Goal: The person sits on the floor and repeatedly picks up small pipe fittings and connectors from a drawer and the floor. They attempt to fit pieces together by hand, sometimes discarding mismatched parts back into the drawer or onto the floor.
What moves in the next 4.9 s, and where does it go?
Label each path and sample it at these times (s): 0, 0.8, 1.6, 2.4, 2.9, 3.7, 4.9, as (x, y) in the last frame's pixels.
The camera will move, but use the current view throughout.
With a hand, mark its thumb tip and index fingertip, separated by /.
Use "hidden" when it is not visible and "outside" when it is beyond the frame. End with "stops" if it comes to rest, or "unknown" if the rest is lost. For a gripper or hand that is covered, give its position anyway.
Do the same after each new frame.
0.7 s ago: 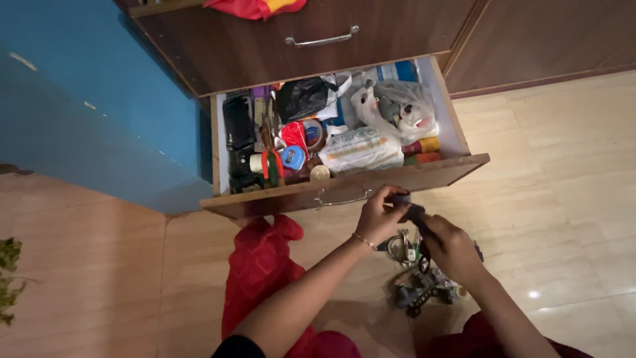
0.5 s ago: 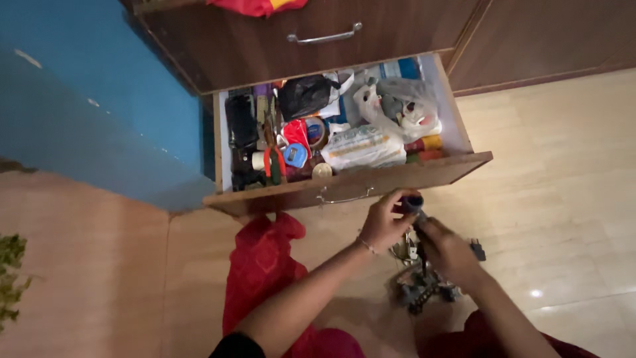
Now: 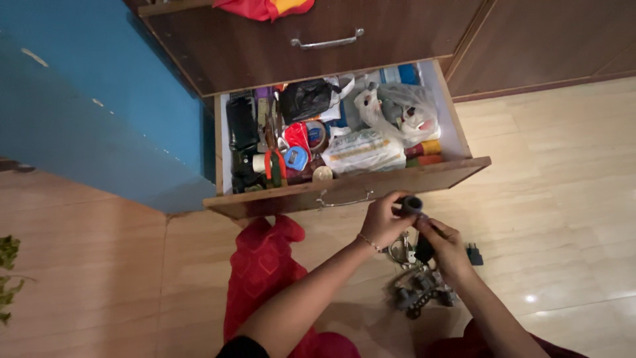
grey pipe fitting: (412, 209) (414, 94) (376, 107) (394, 121) stops
clear plastic bag of fittings: (399, 112) (394, 108) (399, 102) (403, 85) (413, 107) stops
small dark connector: (378, 249) (378, 249) (378, 249) (378, 249) (378, 249) (378, 249) (364, 271)
left hand: (416, 216)/(412, 198) (374, 100)/(364, 111) (363, 114)/(363, 108) (355, 108)/(351, 100) (410, 101)/(405, 77) (386, 186)/(369, 187) (353, 258)/(354, 241)
right hand: (423, 224)/(413, 227) (408, 92)/(410, 92) (379, 104)/(379, 93) (446, 71)/(463, 34) (431, 147)/(430, 107) (510, 206)/(509, 206) (373, 276)/(372, 262)

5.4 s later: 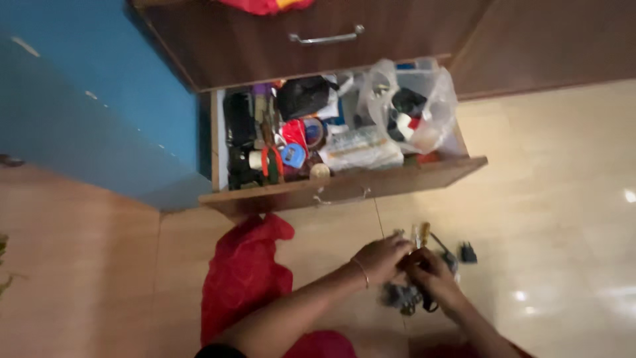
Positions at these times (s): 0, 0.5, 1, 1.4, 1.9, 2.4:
small dark connector: (367, 259) (387, 249) (390, 248) (388, 238) (388, 238) (382, 241)
black pipe piece: (421, 268) (424, 264) (412, 259) (439, 246) (412, 243) (404, 245)
left hand: (404, 269)/(414, 246) (407, 268)/(408, 244) (406, 262)/(414, 240) (411, 250)/(397, 235) (400, 224)/(400, 244) (392, 226)/(385, 244)
right hand: (407, 264)/(406, 257) (418, 272)/(421, 252) (416, 273)/(420, 257) (440, 245)/(437, 239) (407, 261)/(404, 241) (414, 262)/(411, 240)

